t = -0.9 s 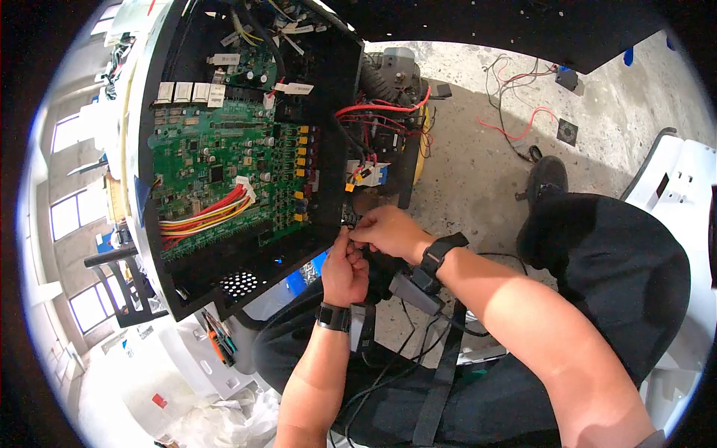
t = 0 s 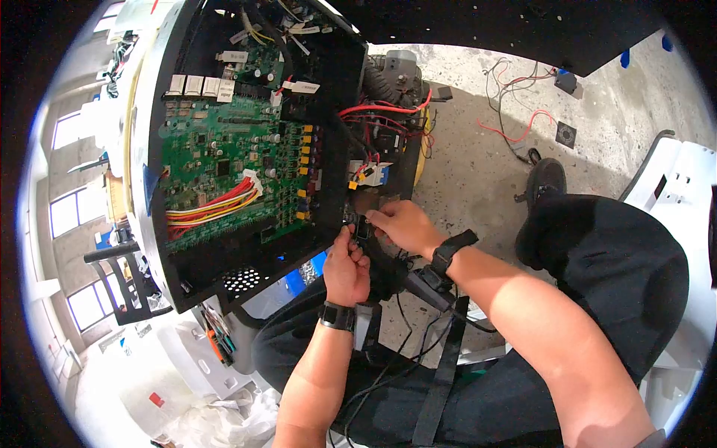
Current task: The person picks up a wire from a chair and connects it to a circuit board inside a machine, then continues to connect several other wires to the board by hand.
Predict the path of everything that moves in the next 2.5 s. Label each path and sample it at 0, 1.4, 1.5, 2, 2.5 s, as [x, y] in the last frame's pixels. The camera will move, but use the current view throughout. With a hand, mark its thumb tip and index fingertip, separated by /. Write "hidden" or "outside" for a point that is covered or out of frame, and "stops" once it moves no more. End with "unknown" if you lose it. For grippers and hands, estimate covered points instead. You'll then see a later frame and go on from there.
thin black wire with connector: [360, 230] hidden hidden hidden [386, 263]
left hand: [343, 230]/[351, 228] [313, 335]/[307, 331] [295, 358]/[285, 359] [287, 346]/[289, 337] [399, 275]/[405, 275]
right hand: [370, 214]/[381, 232] [248, 420]/[241, 417] [238, 427]/[232, 424] [226, 425]/[222, 421] [390, 240]/[401, 235]

